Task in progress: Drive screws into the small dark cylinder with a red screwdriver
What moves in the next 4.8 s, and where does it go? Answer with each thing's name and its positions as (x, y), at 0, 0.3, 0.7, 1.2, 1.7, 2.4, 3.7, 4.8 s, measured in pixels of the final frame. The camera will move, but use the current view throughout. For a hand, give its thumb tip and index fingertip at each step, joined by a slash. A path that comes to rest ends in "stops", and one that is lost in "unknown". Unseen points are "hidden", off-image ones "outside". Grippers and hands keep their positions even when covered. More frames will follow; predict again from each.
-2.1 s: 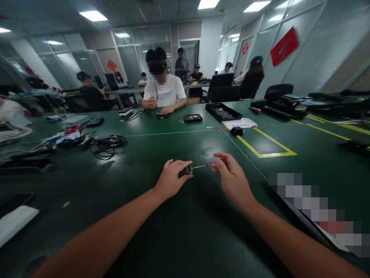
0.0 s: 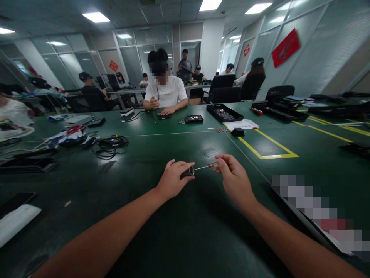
right hand: (217, 157)/(214, 158) (218, 156)/(211, 162) (215, 157)/(212, 161) (218, 156)/(217, 162) (219, 156)/(212, 163) (218, 157)/(215, 161) (216, 161)/(213, 161) (213, 163)/(210, 169)

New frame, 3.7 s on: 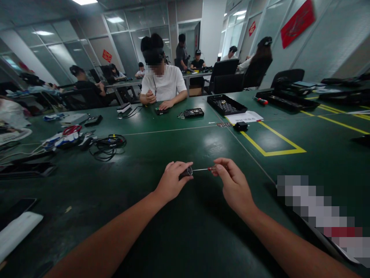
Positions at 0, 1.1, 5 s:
small dark cylinder: (186, 172) (189, 177) (66, 171)
left hand: (191, 176)/(194, 163) (192, 181)/(197, 169) (68, 168)/(62, 162)
right hand: (217, 164)/(213, 163) (213, 166)/(211, 171) (212, 167)/(210, 172)

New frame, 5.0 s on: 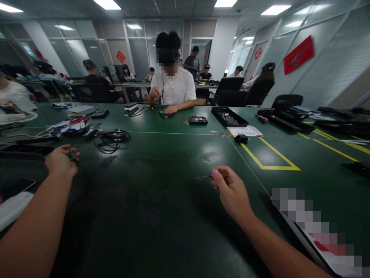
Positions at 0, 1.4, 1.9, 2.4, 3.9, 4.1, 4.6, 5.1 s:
small dark cylinder: (72, 156) hidden (75, 154) (78, 153) (187, 176) stops

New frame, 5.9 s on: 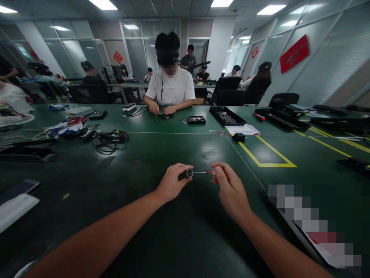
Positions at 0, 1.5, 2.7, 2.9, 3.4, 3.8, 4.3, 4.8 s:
small dark cylinder: (186, 175) (188, 177) (187, 177) (186, 176) (186, 174) (185, 174) (198, 180) (181, 162)
red screwdriver: (209, 172) (213, 170) (211, 172) (209, 171) (215, 169) (217, 167) (225, 162) (225, 162)
small round cylinder insert: hidden hidden hidden hidden (192, 172) (204, 178) (204, 178) hidden
left hand: (191, 178)/(194, 168) (192, 180)/(196, 170) (191, 180)/(194, 169) (191, 180)/(194, 169) (188, 177)/(194, 168) (189, 178)/(192, 165) (201, 182)/(202, 174) (186, 166)/(186, 166)
right hand: (216, 167)/(209, 168) (222, 162)/(217, 165) (220, 163)/(211, 168) (218, 164)/(214, 164) (221, 160)/(219, 167) (226, 160)/(221, 164) (238, 158)/(231, 160) (238, 157)/(230, 159)

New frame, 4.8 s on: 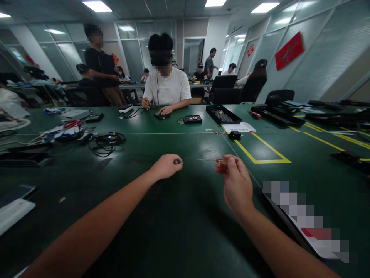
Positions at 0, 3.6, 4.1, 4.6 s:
small dark cylinder: (176, 162) (65, 161) hidden hidden
red screwdriver: (218, 160) (207, 169) (206, 171) (206, 164)
left hand: (182, 166)/(182, 166) (66, 158)/(63, 153) unknown
right hand: (230, 155)/(223, 157) (214, 160)/(209, 164) (212, 160)/(207, 165) (208, 162)/(206, 162)

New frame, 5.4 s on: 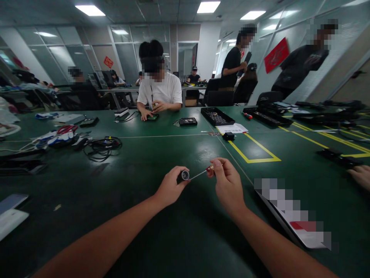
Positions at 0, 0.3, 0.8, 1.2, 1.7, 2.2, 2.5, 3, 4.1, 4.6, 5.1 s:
small dark cylinder: (183, 177) (183, 177) (183, 177) (182, 176) (182, 177) (181, 175) (182, 176) (182, 176) (182, 176) (181, 176) (171, 167)
red screwdriver: (208, 169) (206, 169) (203, 171) (201, 176) (200, 174) (200, 171) (200, 176) (199, 174) (204, 170) stops
left hand: (188, 181)/(189, 173) (189, 181)/(192, 171) (190, 181)/(192, 170) (189, 180)/(189, 172) (187, 180)/(189, 171) (186, 179)/(188, 170) (187, 179)/(189, 171) (187, 179)/(189, 171) (186, 180)/(188, 170) (187, 180)/(187, 170) (177, 166)/(177, 164)
right hand: (214, 159)/(210, 164) (211, 163)/(207, 164) (208, 167)/(204, 167) (206, 172)/(198, 175) (205, 172)/(199, 171) (206, 169)/(200, 165) (202, 171)/(197, 172) (203, 170)/(199, 168) (210, 165)/(206, 168) stops

